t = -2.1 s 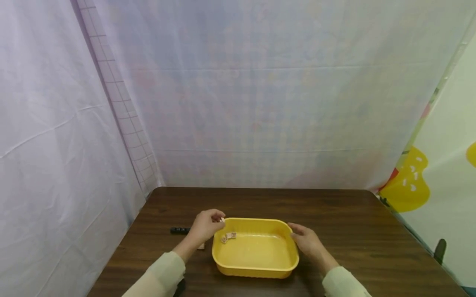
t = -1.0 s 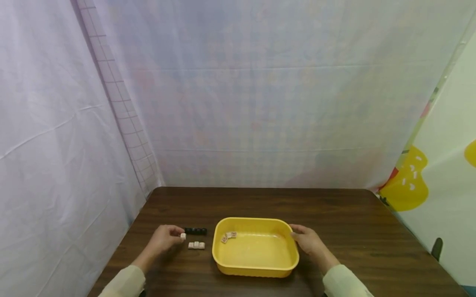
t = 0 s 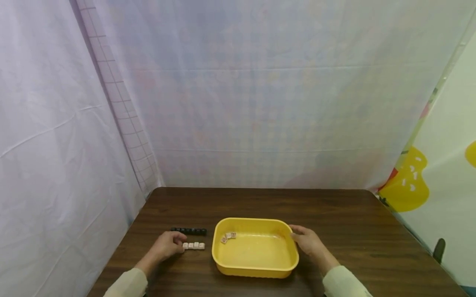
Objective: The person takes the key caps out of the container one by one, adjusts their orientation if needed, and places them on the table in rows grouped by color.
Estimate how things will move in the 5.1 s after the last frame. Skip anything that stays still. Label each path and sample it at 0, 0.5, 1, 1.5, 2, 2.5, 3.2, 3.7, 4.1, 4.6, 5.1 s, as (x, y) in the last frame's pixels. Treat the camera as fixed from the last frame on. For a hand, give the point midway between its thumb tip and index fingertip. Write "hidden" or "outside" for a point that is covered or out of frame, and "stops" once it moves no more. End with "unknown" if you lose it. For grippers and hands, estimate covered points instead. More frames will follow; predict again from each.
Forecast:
white key cap: (234, 235) (234, 235) (234, 235) (237, 238) (241, 241) hidden hidden hidden (242, 236) (232, 225) (193, 222)
left hand: (193, 243) (206, 225) (240, 222) (248, 230) (248, 234) (247, 238) (245, 243) (243, 243) (252, 235) (242, 224) (204, 221)

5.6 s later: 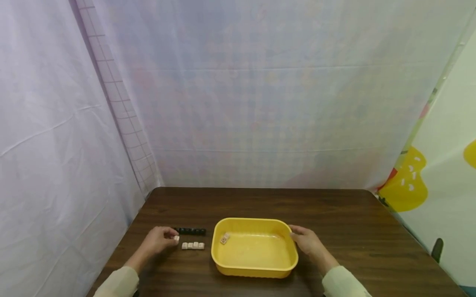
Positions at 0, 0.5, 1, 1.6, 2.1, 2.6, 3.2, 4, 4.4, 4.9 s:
white key cap: (227, 236) (227, 236) (227, 236) (227, 236) (229, 236) (231, 237) (234, 226) (236, 226) (233, 224) (211, 221)
left hand: (187, 236) (187, 244) (189, 239) (217, 222) (234, 233) (237, 236) (241, 224) (243, 224) (241, 222) (219, 219)

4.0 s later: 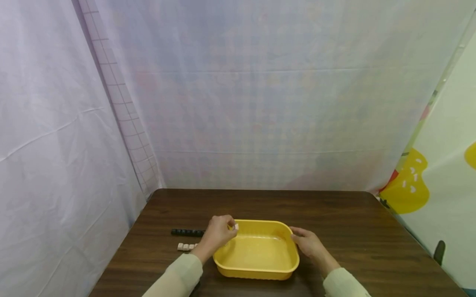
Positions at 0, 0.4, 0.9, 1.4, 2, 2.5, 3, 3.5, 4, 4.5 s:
white key cap: (237, 227) (234, 225) (212, 222) (173, 240) (174, 246) stops
white key cap: (224, 242) (224, 242) (224, 242) (224, 242) (224, 242) (224, 242) (224, 242) (228, 238) (232, 233) (236, 229)
left hand: (244, 226) (242, 223) (220, 220) (184, 235) (184, 241) (199, 228) (232, 233) (233, 239) (234, 241) (244, 228)

